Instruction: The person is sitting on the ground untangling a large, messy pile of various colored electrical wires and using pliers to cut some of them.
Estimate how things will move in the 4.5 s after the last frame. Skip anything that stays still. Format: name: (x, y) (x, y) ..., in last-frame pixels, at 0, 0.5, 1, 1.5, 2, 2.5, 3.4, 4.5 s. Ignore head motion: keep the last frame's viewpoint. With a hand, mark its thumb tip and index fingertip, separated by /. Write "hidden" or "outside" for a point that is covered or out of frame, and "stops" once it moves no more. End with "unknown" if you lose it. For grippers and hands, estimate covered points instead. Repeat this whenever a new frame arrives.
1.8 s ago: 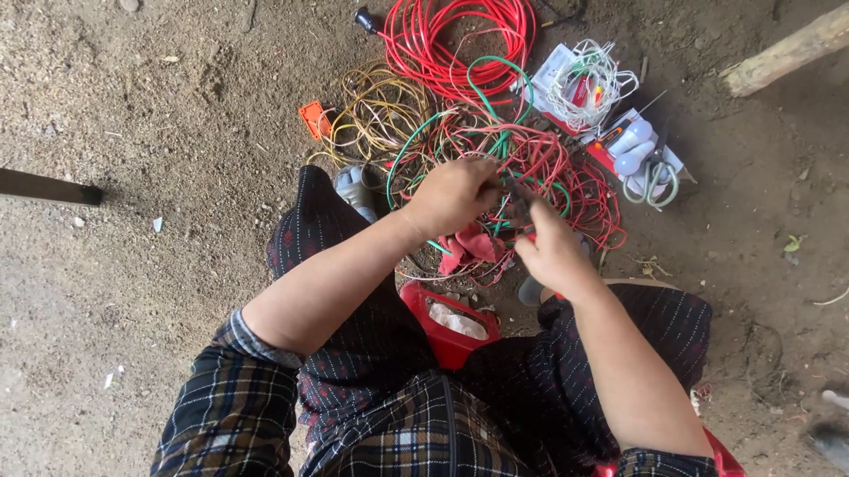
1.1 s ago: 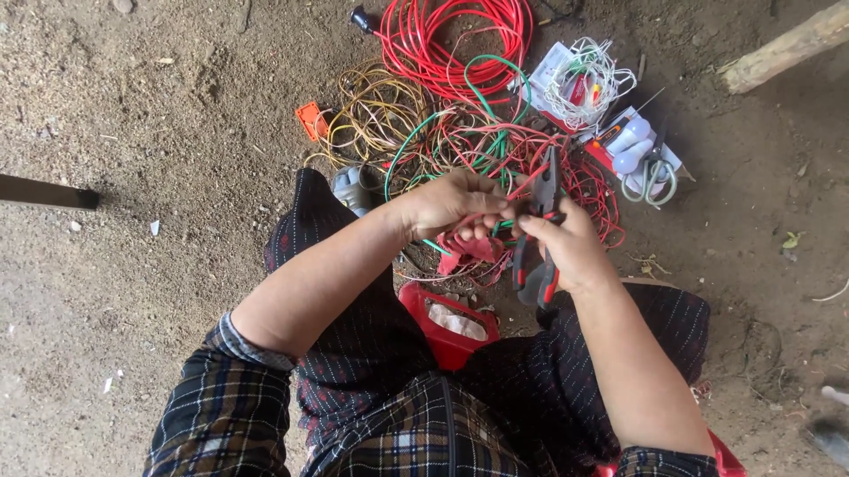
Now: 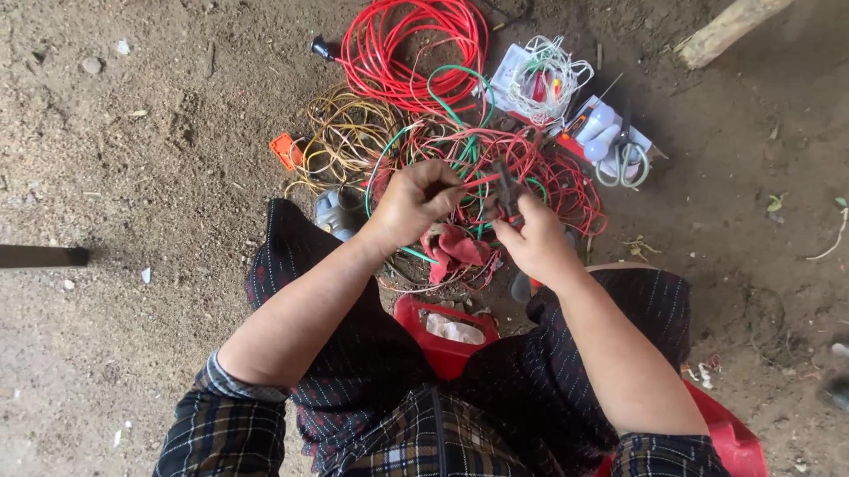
pliers with red and black handles: (515, 217) (498, 224) (513, 214) (498, 215) (511, 205) (529, 208) (506, 226) (514, 218)
left hand: (460, 196)/(460, 188) (469, 191)/(466, 193) (473, 214)/(473, 209) (467, 201)/(463, 189) (457, 177)/(462, 202) (467, 190)/(470, 178) (463, 187)/(455, 184) (462, 198)/(470, 206)
right hand: (489, 224)/(497, 211) (474, 233)/(482, 221) (489, 221)/(497, 210) (492, 219)/(492, 195) (496, 210)/(498, 183) (520, 192)/(524, 168) (479, 231)/(483, 218) (503, 231)/(504, 203)

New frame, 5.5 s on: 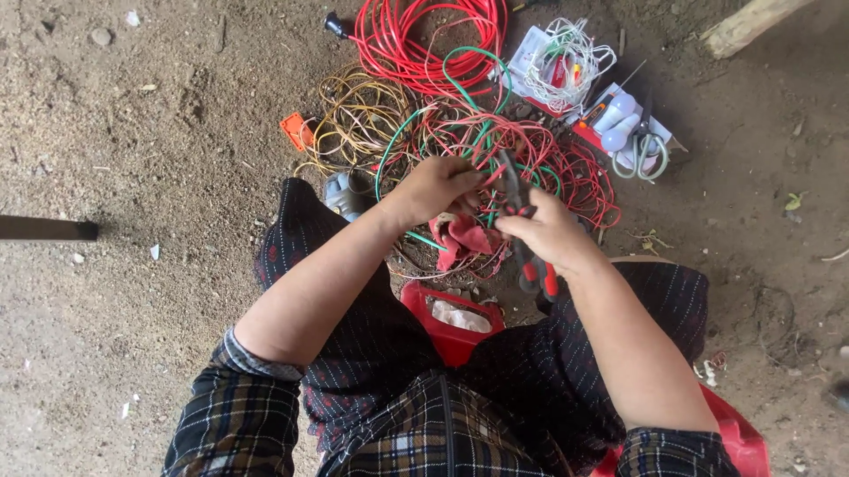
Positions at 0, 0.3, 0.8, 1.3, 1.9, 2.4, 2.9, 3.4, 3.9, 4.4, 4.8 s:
faded red wire strand: (492, 178) (497, 199) (509, 173) (491, 174) (510, 181) (491, 177) (515, 173) (504, 178) (491, 179) stops
left hand: (477, 178)/(480, 188) (487, 202)/(492, 212) (489, 190)/(483, 180) (489, 196)/(488, 183) (489, 193)/(495, 200) (482, 195)/(486, 185) (484, 190)/(486, 184) (491, 195)/(504, 188) (485, 192)/(487, 184) (480, 177)/(491, 192) (485, 189)/(489, 180)
right hand: (499, 226)/(504, 218) (517, 229)/(518, 215) (500, 225)/(502, 205) (501, 226)/(502, 212) (507, 215)/(515, 206) (499, 226)/(499, 207) (497, 208)/(510, 199) (506, 216)/(507, 199) (494, 228)/(495, 207) (499, 228)/(485, 196) (501, 233)/(499, 219)

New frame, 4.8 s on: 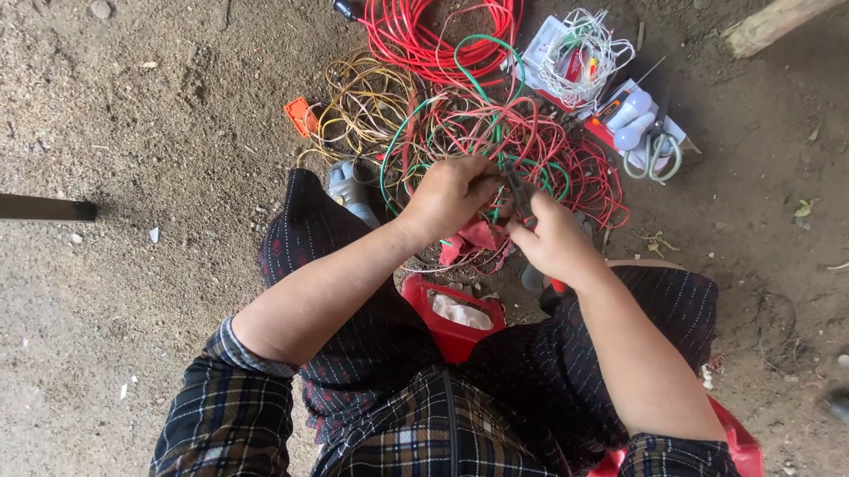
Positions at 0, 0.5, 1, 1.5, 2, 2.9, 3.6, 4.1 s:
pliers with red and black handles: (525, 217) (531, 216) (537, 217) (527, 218) (526, 210) (521, 212) (565, 193) (550, 199)
faded red wire strand: (501, 175) (506, 184) (517, 180) (502, 171) (514, 160) (498, 162) (519, 156) (517, 165)
left hand: (495, 184)/(499, 175) (497, 177)/(509, 192) (506, 201)/(506, 196) (495, 190)/(492, 178) (493, 165)/(500, 172) (494, 177)/(493, 170) (497, 231)/(497, 204) (496, 163)/(514, 188)
right hand: (509, 229)/(507, 215) (506, 222)/(504, 203) (495, 222)/(500, 212) (503, 225)/(508, 212) (495, 210)/(504, 196) (507, 217)/(503, 203) (532, 197)/(529, 184) (532, 203)/(533, 191)

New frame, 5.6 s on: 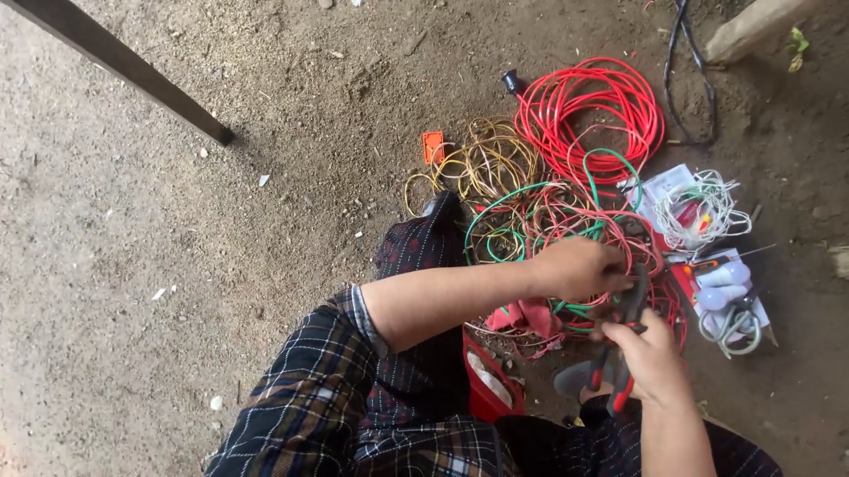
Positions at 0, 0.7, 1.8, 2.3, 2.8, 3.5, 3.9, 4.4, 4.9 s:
pliers with red and black handles: (625, 329) (642, 339) (636, 307) (639, 319) (621, 317) (666, 309) (647, 315) (623, 328) (632, 322)
faded red wire strand: (629, 274) (647, 283) (630, 261) (648, 263) (639, 263) (655, 262) (649, 271) (631, 267) (636, 273)
left hand: (619, 284)/(612, 281) (612, 290)/(616, 285) (615, 257)/(600, 262) (630, 255)/(637, 248) (643, 267)/(637, 261) (626, 255)/(632, 266) (622, 270)/(628, 264) (614, 274)/(615, 265) (622, 278)/(617, 286)
right hand: (613, 329)/(610, 316) (624, 334)/(628, 318) (620, 307)/(632, 289) (611, 308)/(622, 303) (598, 307)/(607, 306) (657, 300)/(668, 279) (612, 302)/(625, 302) (598, 318)/(600, 314) (598, 318)/(609, 314)

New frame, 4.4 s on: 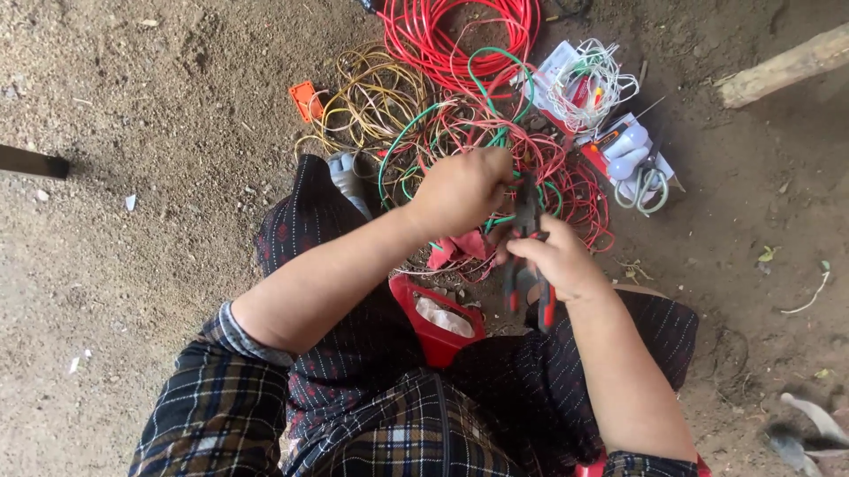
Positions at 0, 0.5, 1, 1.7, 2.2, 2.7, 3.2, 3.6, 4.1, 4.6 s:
pliers with red and black handles: (528, 238) (541, 227) (538, 230) (532, 226) (532, 223) (540, 223) (533, 233) (542, 222) stops
left hand: (503, 189)/(502, 178) (512, 189)/(514, 198) (512, 179)/(505, 182) (509, 197)/(510, 195) (509, 195)/(507, 187) (505, 193)/(509, 191) (515, 163)/(511, 167) (512, 190)/(503, 191) (515, 192)/(512, 181) (517, 207)/(513, 203)
right hand: (502, 238)/(504, 233) (510, 235)/(519, 227) (503, 227)/(511, 223) (513, 231)/(524, 225) (510, 229)/(517, 206) (510, 225)/(522, 220) (526, 233)/(507, 202) (512, 227)/(524, 217) (523, 226)/(521, 216) (514, 230)/(522, 220)

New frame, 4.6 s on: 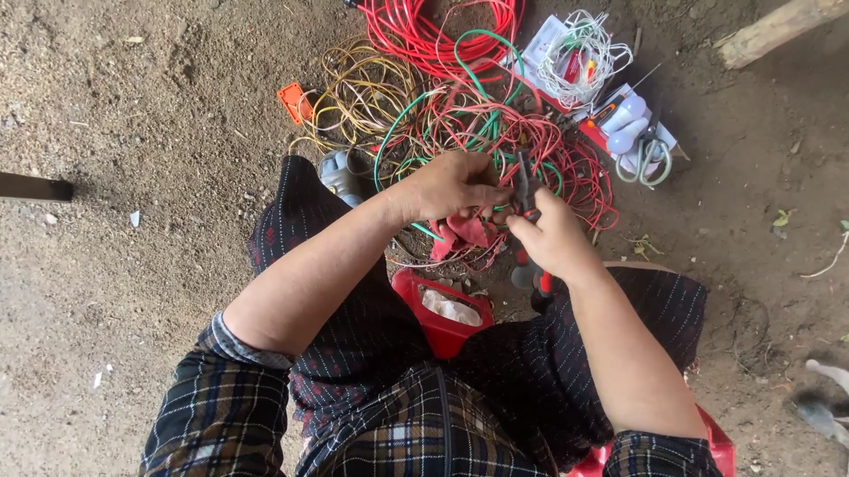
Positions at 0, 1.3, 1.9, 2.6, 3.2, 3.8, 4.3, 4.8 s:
pliers with red and black handles: (528, 213) (524, 227) (510, 226) (523, 216) (548, 210) (530, 226) (540, 222) (610, 200)
faded red wire strand: (508, 175) (509, 165) (493, 169) (438, 192) (393, 236) (394, 230) (447, 217) (451, 215)
left hand: (499, 199)/(496, 195) (496, 169)/(497, 165) (495, 190)/(491, 181) (351, 228)/(351, 235) (231, 330)/(229, 339) (194, 298)/(192, 288) (373, 250)/(374, 234) (302, 254)/(321, 268)
right hand: (502, 222)/(510, 211) (503, 223)/(492, 203) (476, 226)/(482, 221) (504, 214)/(492, 183) (535, 211)/(520, 175) (515, 234)/(507, 207) (518, 219)/(510, 204) (587, 195)/(589, 177)

